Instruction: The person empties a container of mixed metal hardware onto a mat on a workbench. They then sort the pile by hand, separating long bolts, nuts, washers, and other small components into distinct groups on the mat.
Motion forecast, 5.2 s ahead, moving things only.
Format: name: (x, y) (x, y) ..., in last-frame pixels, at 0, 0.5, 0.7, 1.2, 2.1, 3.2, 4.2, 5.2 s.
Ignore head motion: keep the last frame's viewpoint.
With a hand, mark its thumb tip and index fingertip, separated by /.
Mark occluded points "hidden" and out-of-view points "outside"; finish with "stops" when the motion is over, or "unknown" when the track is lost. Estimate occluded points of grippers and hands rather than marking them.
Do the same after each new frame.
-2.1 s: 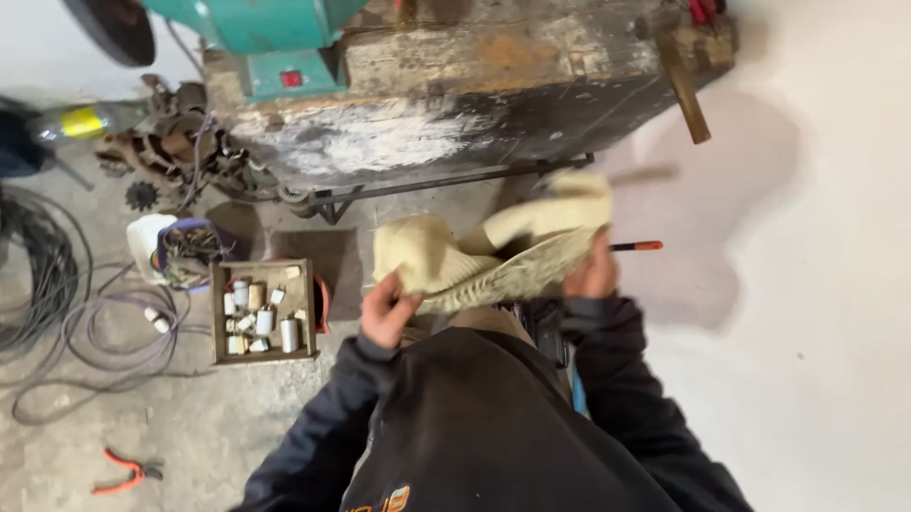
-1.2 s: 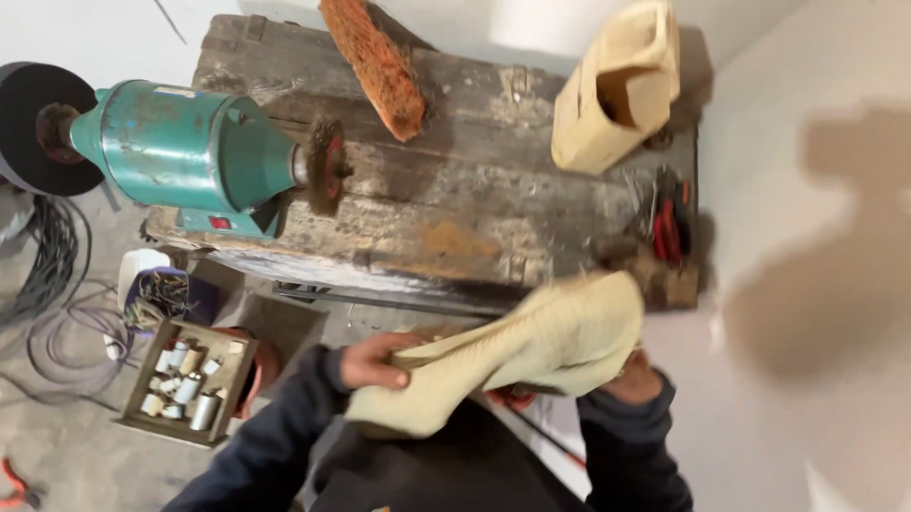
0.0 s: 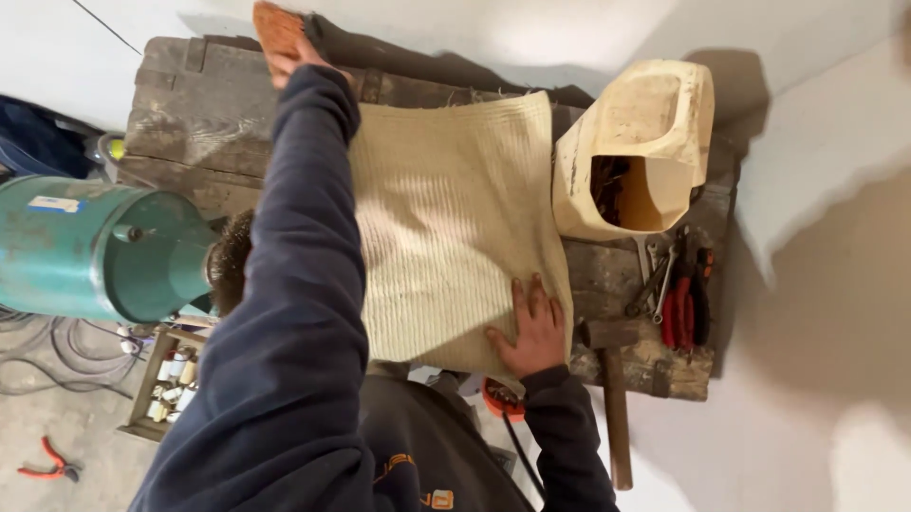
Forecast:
cream ribbed mat: (448, 230) (450, 252) (450, 260) (435, 211) (435, 211) (435, 211) (435, 211) (450, 219)
cut-open cream plastic jug: (632, 154) (632, 154) (632, 154) (632, 154) (632, 154) (632, 154) (675, 153) (677, 151)
orange bristle broom head: (282, 36) (227, 125) stops
left hand: (343, 77)/(296, 32) (407, 139)/(380, 105) (455, 239)/(433, 204) (431, 171)/(410, 125) (423, 331)/(429, 283) (499, 368)/(529, 326) (546, 351)/(553, 330) (482, 366)/(502, 336)
right hand: (487, 330)/(516, 281) (480, 282)/(488, 250) (469, 220)/(472, 189) (463, 156)/(504, 124) (468, 261)/(499, 221) (737, 204)/(732, 189) (702, 176)/(758, 157) (775, 164)/(757, 135)

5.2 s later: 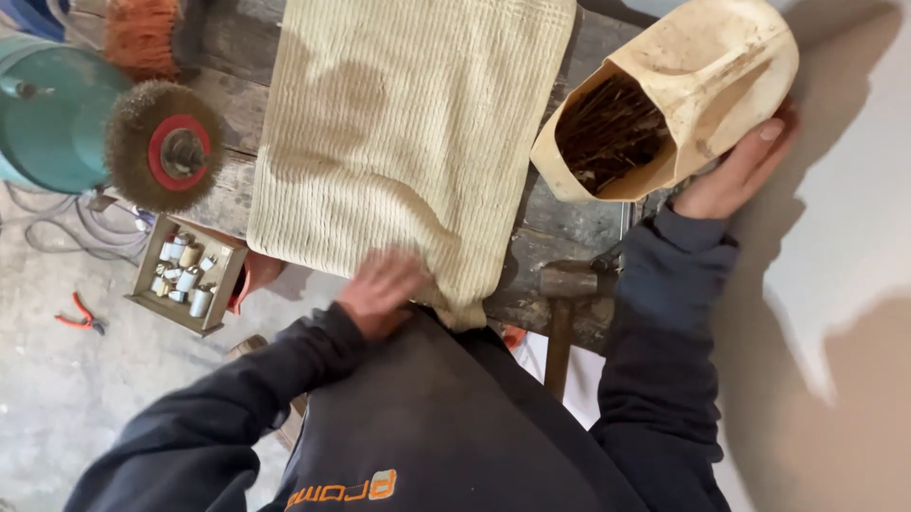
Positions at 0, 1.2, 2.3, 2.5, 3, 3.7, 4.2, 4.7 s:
cream ribbed mat: (406, 149) (377, 182) stops
cut-open cream plastic jug: (666, 102) (647, 131) (559, 86) (499, 84) (477, 93) (493, 78) (445, 70) (399, 85)
pile of mixed metal hardware: (609, 131) (340, 204) stops
left hand: (407, 317)/(431, 290) (394, 230)/(386, 169) (445, 123)/(435, 79) (383, 137)/(375, 99) (374, 154)/(363, 121) (379, 144)/(367, 109) (346, 154)/(334, 119) (339, 174)/(330, 147)
right hand: (781, 139)/(774, 95) (482, 273)/(493, 240) (679, 126)/(652, 73) (614, 106)/(606, 67) (612, 120)/(603, 67) (661, 96)/(646, 54) (616, 52)/(573, 18) (523, 46)/outside

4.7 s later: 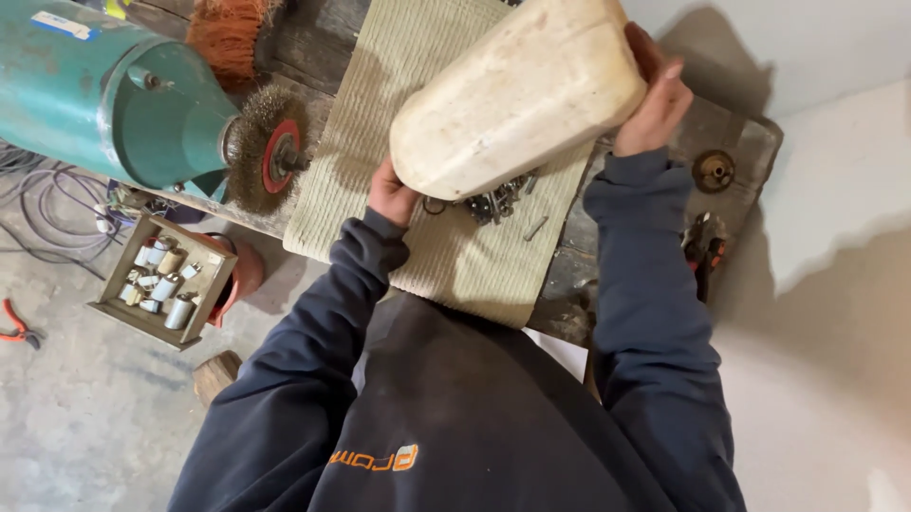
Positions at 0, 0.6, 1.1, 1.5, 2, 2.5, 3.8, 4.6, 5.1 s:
cut-open cream plastic jug: (515, 97) (505, 97) (515, 102) (523, 96) (558, 80) (637, 96) (738, 93) stops
strip of round tire patches: hidden hidden hidden hidden hidden hidden (421, 124) (485, 267) (487, 280)
left hand: (427, 174)/(422, 149) (428, 178)/(423, 155) (413, 176)/(399, 144) (408, 147)/(388, 89) (424, 131)/(396, 72) (501, 151)/(486, 73) (430, 139)/(411, 106) (429, 269)/(446, 238) (476, 289)/(488, 273)
right hand: (673, 74)/(640, 33) (675, 60)/(652, 37) (699, 61)/(683, 29) unknown

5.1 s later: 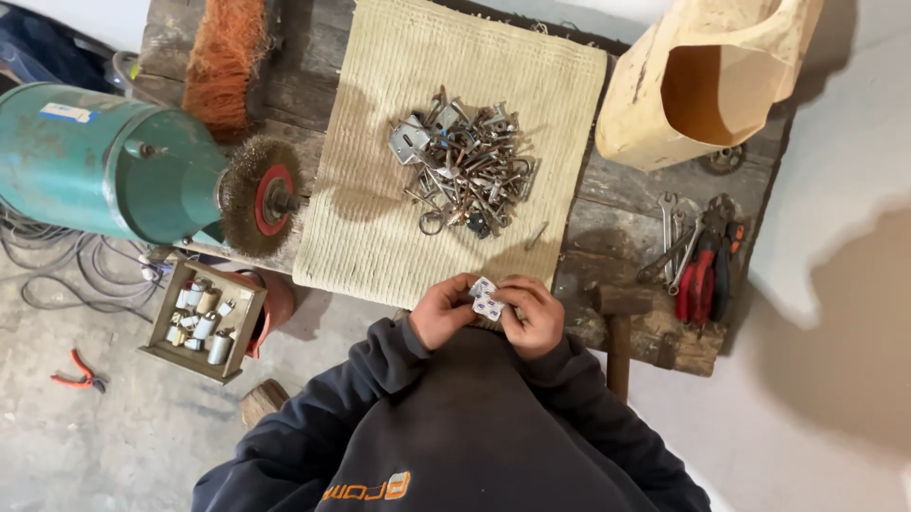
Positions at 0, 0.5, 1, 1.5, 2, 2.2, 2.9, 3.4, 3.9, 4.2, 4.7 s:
strip of round tire patches: (487, 299) (511, 292) (647, 231) (655, 208) stops
silver bolt: (531, 178) (531, 178) (531, 178) (531, 178) (546, 185) (567, 210) (500, 289) (546, 271) (658, 216) stops
short thin metal pin: (537, 236) (537, 236) (537, 236) (537, 236) (537, 236) (537, 236) (537, 236) (537, 236) (537, 236) (541, 233) (643, 214)
left hand: (479, 308)/(489, 290) (503, 305)/(507, 297) (455, 291)/(458, 277) (424, 265)/(426, 260) (426, 268)/(427, 259) (431, 266)/(434, 255) (489, 298)/(489, 278) (466, 274)/(470, 252) (420, 262)/(422, 251) stops
right hand: (505, 302)/(501, 292) (524, 298)/(528, 283) (657, 221)/(666, 214) (526, 202)/(546, 175) (541, 189)/(552, 185) (550, 201)/(555, 195) (511, 289)/(513, 282) (546, 263)/(546, 255) (658, 222)/(669, 214) (527, 251)/(538, 224) (631, 210)/(648, 192)

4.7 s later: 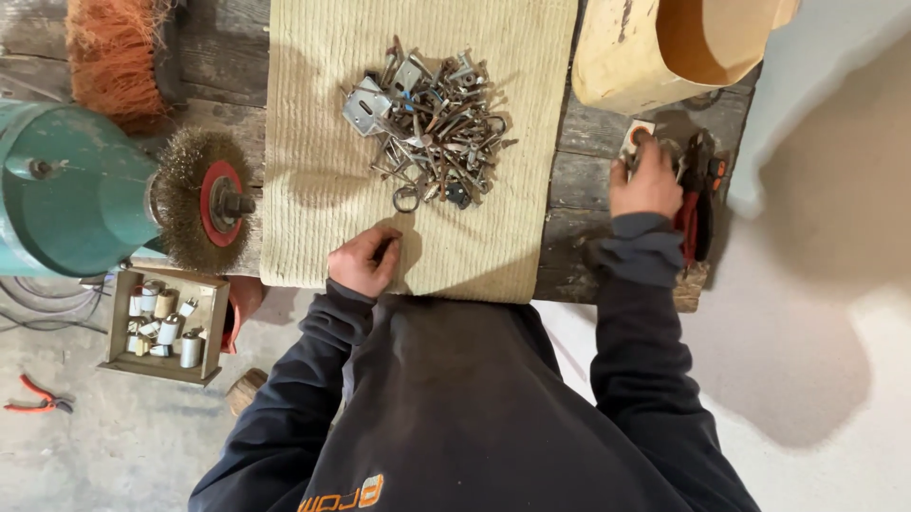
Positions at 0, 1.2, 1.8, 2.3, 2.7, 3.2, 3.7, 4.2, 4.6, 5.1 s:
short thin metal pin: (626, 162) (588, 154) stops
small black round cap: (455, 193) (430, 208) (429, 231) (439, 259) (521, 213) (562, 201) (599, 190) stops
dark screw with wide head: hidden hidden (444, 233) (471, 233) stops
small silver metal fitting: hidden hidden hidden hidden hidden hidden (430, 198) (471, 230) (622, 164) hidden
left hand: (396, 242)/(395, 233) (429, 222)/(429, 196) (422, 249)/(413, 238) (436, 283)/(428, 261) (443, 280)/(445, 247) (399, 262)/(398, 251) (395, 266)/(396, 254) (406, 260)/(405, 247) (407, 253)/(407, 242) (399, 242)/(393, 219)
right hand: (615, 161)/(632, 138) (484, 229)/(495, 206) (440, 243)/(440, 213) (463, 281)/(465, 247) (524, 232)/(534, 206) (546, 207)/(546, 186) (438, 207)/(424, 192) (485, 231)/(487, 219) (606, 167)/(620, 155) (422, 221)/(424, 190)

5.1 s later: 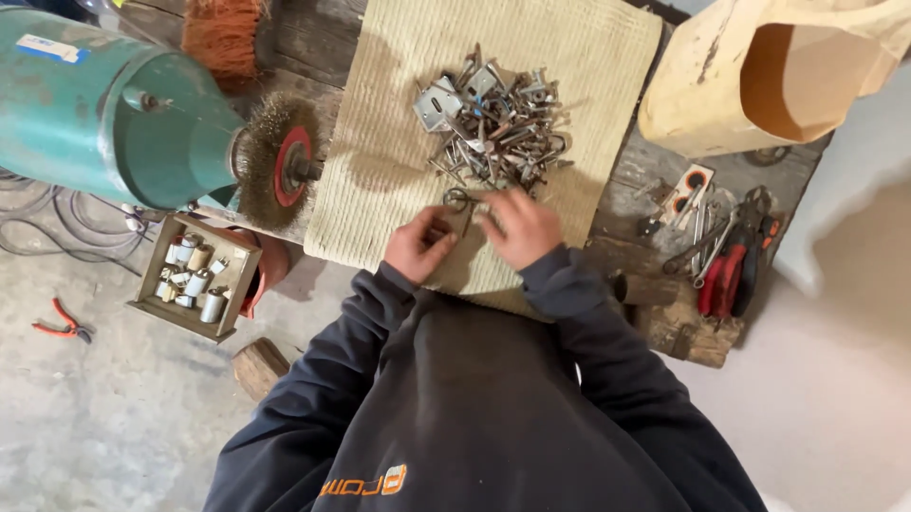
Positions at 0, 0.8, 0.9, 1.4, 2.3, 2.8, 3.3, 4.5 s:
long rusty nail: hidden (462, 216) (466, 200) (409, 209) (375, 176) (386, 204) (363, 184) (368, 171)
long rusty nail: (468, 218) (496, 228) (492, 231) (409, 248) (382, 179) (398, 212) (373, 188) (373, 173)
left hand: (453, 235)/(452, 213) (443, 232)/(454, 240) (449, 245)/(463, 238) (406, 243)/(418, 242) (367, 203)/(354, 200) (391, 234)/(398, 238) (378, 218)/(382, 210) (379, 213)/(361, 177)
right hand: (480, 219)/(488, 190) (498, 266)/(497, 248) (498, 271)/(498, 246) (415, 275)/(416, 254) (533, 168)/(542, 159) (494, 248)/(480, 249) (421, 237)/(437, 228) (485, 172)/(484, 161)

